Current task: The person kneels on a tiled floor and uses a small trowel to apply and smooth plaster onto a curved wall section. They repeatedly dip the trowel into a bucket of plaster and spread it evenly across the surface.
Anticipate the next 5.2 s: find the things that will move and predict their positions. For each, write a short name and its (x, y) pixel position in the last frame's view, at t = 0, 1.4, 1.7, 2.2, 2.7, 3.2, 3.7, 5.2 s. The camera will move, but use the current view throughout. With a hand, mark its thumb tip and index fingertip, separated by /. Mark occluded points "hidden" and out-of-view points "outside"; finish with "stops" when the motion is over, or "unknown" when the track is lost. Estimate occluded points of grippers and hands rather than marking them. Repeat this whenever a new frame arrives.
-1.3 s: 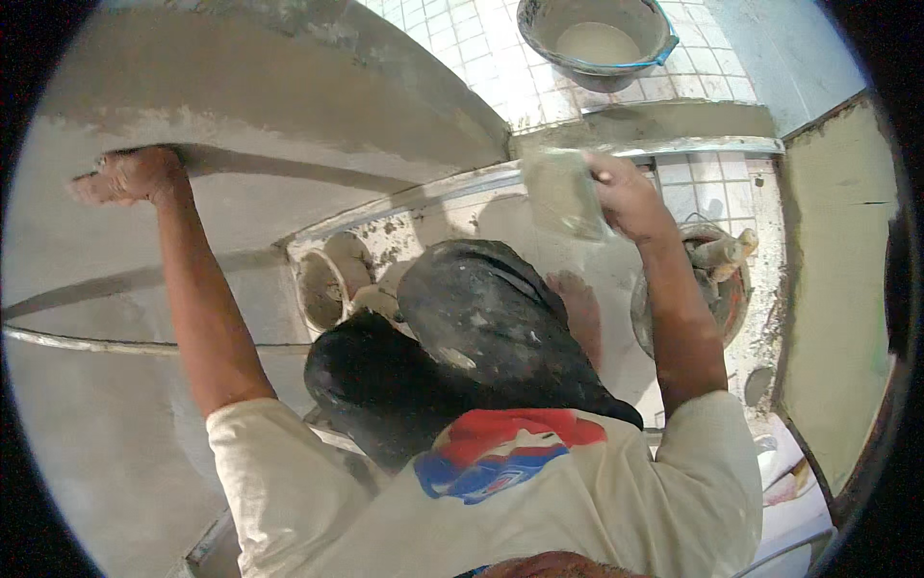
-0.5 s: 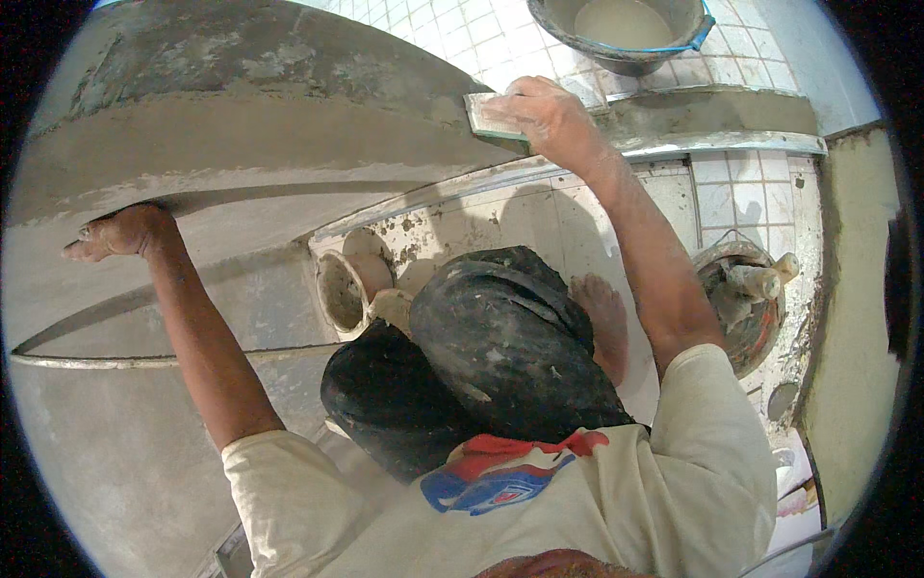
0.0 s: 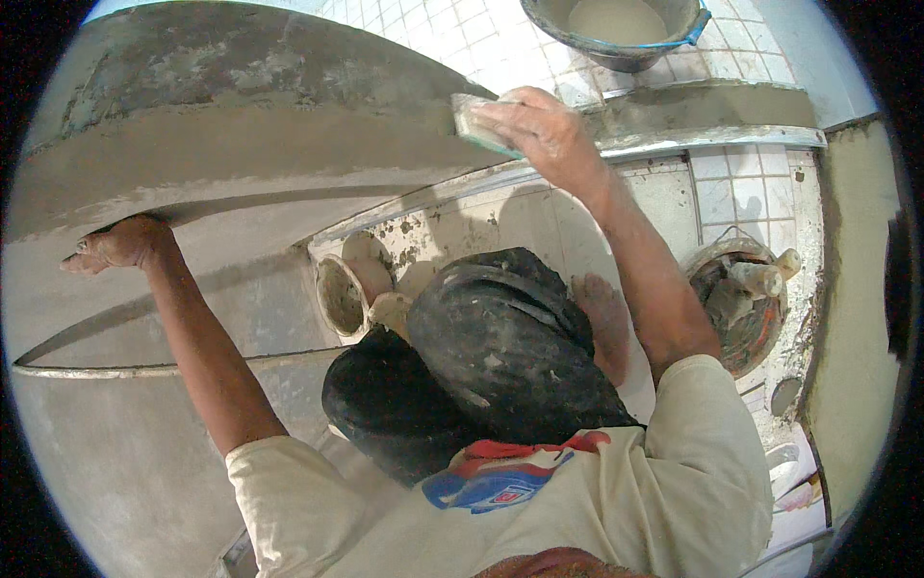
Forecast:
green sponge float trowel with wooden handle: (484, 124) (439, 108) (466, 118) (520, 128) (462, 159) (454, 163) (406, 171) (474, 98)
right hand: (507, 130)/(482, 114) (468, 111)/(432, 97) (486, 122)/(456, 108) (520, 133)/(521, 116) (454, 170)/(477, 159) (449, 165)/(473, 159) (399, 176)/(424, 164) (481, 95)/(489, 81)

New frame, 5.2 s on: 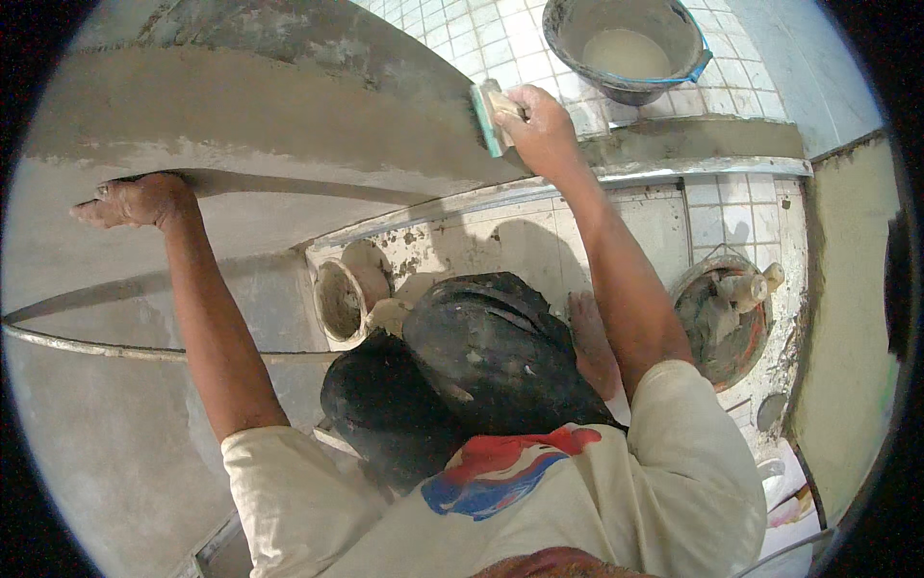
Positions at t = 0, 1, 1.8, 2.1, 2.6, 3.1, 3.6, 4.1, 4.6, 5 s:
green sponge float trowel with wooden handle: (492, 117) (452, 106) (545, 180) (500, 175) (487, 183) (409, 207) (506, 138) (516, 125) (524, 135) (512, 144)
right hand: (500, 115)/(506, 103) (458, 104)/(466, 86) (541, 186)/(550, 179) (497, 181)/(511, 179) (481, 187)/(499, 182) (425, 213)/(439, 187) (513, 139)/(519, 121) (519, 125)/(525, 110) (527, 134)/(534, 120) (516, 136)/(515, 144)

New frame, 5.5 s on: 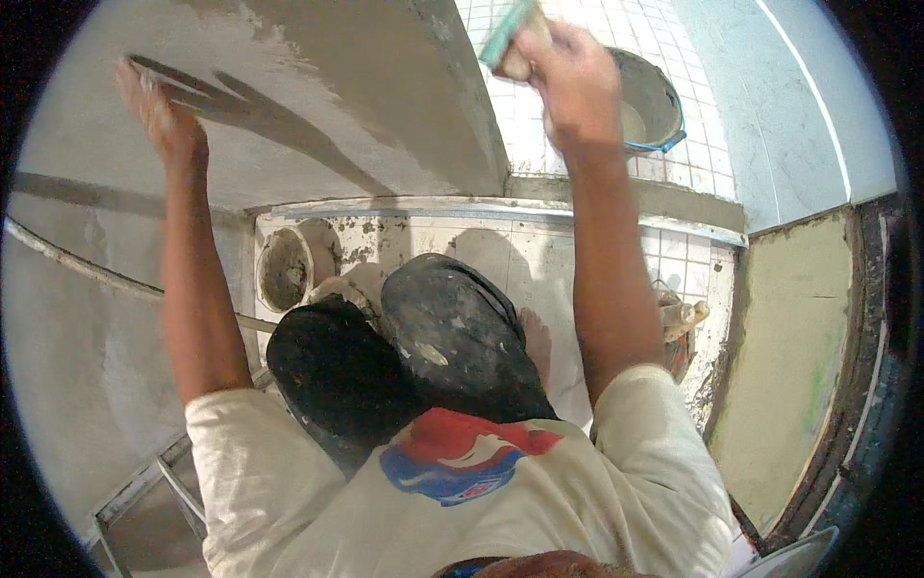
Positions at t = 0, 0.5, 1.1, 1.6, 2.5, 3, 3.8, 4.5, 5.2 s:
green sponge float trowel with wooden handle: (513, 35) (472, 177) (429, 154) (394, 138) (473, 101) (481, 83) (500, 128) (472, 128) (511, 154)
left hand: (159, 80)/(125, 71) (257, 212)/(270, 206) (272, 209)/(285, 204) (272, 213)/(283, 208) (268, 221)/(280, 220) (268, 223)/(281, 222) (269, 217)/(281, 216) (261, 229)/(276, 224) (266, 217)/(279, 212)
right hand: (516, 42)/(521, 45) (468, 183)/(484, 183) (419, 161)/(446, 161) (393, 148)/(425, 142) (484, 110)/(491, 91) (489, 83)/(498, 67) (499, 120)/(508, 113) (488, 130)/(494, 117) (518, 154)/(524, 150)

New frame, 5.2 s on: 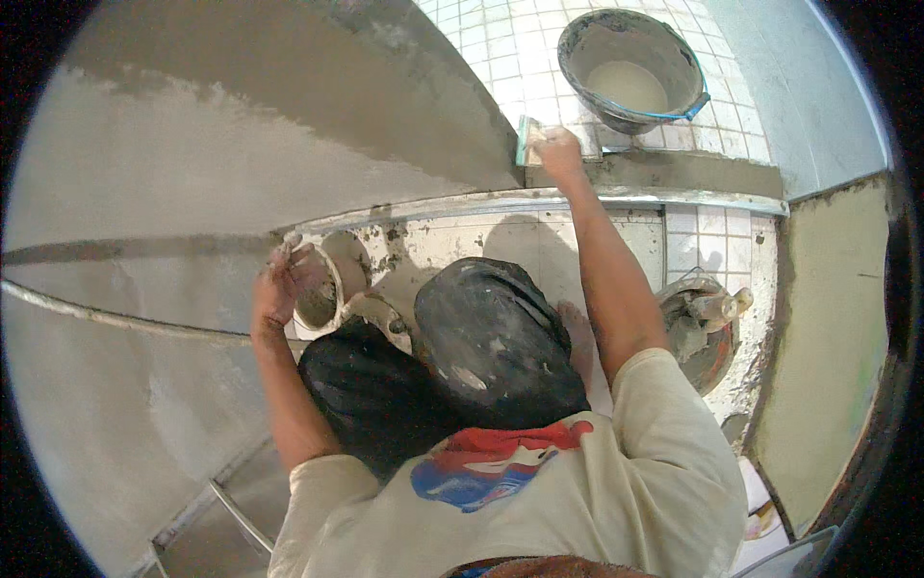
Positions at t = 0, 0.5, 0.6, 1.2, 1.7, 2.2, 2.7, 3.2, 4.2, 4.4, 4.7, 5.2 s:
green sponge float trowel with wooden handle: (527, 140) (508, 189) (498, 173) (324, 137) (354, 134) (478, 100) (488, 102) (538, 145) (496, 198) (484, 175) (413, 126) (438, 139)
right hand: (534, 139)/(540, 134) (506, 194)/(510, 190) (494, 182)/(502, 178) (332, 157)/(373, 138) (366, 150)/(391, 136) (490, 108)/(493, 80) (493, 106)/(501, 90) (540, 141)/(543, 142) (500, 192)/(509, 182) (480, 182)/(494, 175) (400, 142)/(431, 132) (426, 149)/(451, 145)

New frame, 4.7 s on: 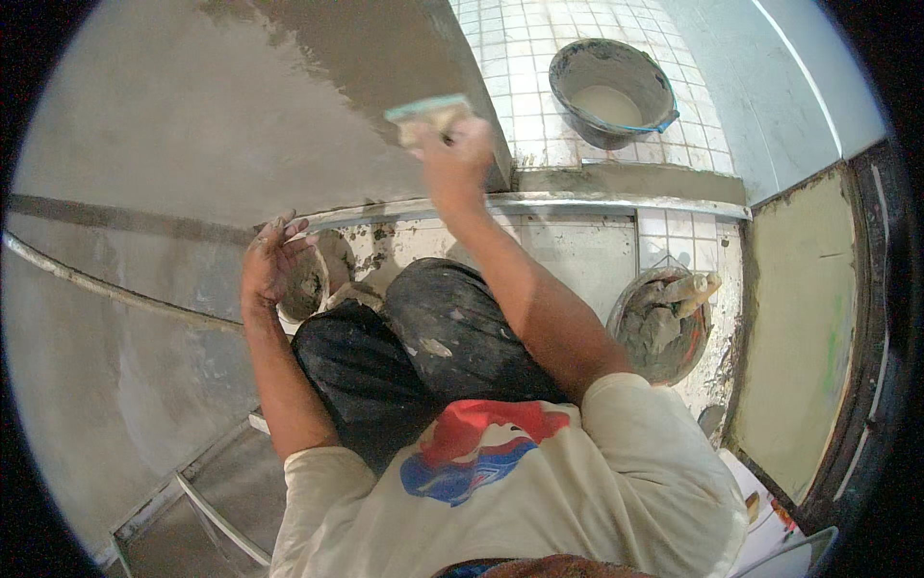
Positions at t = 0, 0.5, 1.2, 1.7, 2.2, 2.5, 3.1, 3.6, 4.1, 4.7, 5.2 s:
green sponge float trowel with wooden handle: (429, 117) (447, 133) (508, 90) (502, 109) (507, 126) (512, 143) (647, 236) (651, 338) (643, 345) (513, 117) (476, 83)
left hand: (276, 220)/(293, 215) (277, 220)/(292, 214) (281, 218)/(296, 209) (279, 223)/(292, 214) (279, 226)/(293, 219) (280, 223)/(294, 215) (275, 220)/(290, 213) (266, 200)/(276, 198) (275, 203)/(282, 197) (284, 253)/(289, 248) (306, 276)/(306, 265)
right hand: (416, 129)/(443, 125) (437, 140)/(457, 139) (509, 94)/(515, 86) (508, 106)/(510, 102) (509, 126)/(513, 122) (514, 143)/(520, 138) (651, 217)/(647, 229) (652, 328)/(660, 329) (651, 333)/(646, 331) (537, 128)/(524, 98) (503, 89)/(484, 71)

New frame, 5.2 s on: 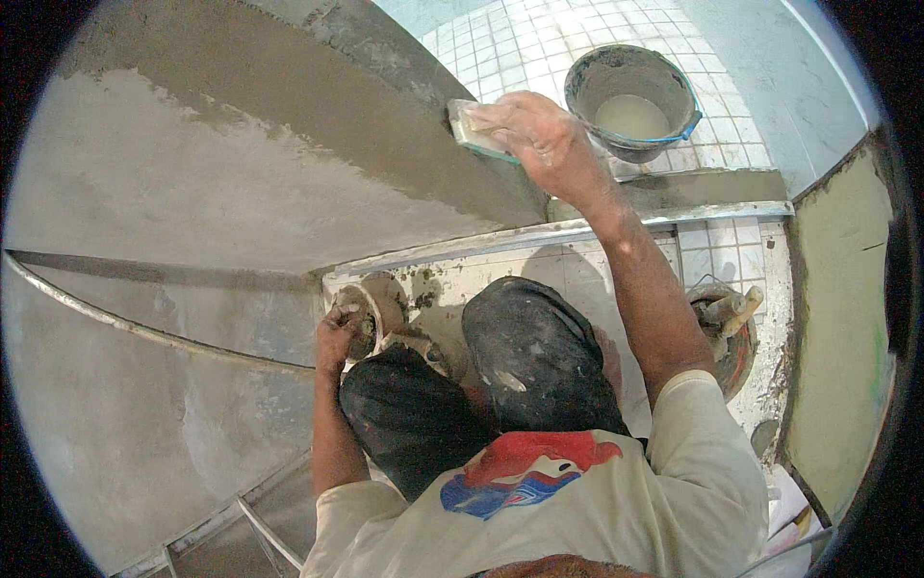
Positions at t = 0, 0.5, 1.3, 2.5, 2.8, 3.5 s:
green sponge float trowel with wooden handle: (481, 130) (499, 130) (507, 150) (460, 117) (478, 119) (450, 103)
right hand: (509, 131)/(486, 116) (511, 134)/(490, 117) (523, 155)/(502, 138) (485, 121)/(461, 99) (492, 117)/(469, 94) (463, 95)/(440, 71)

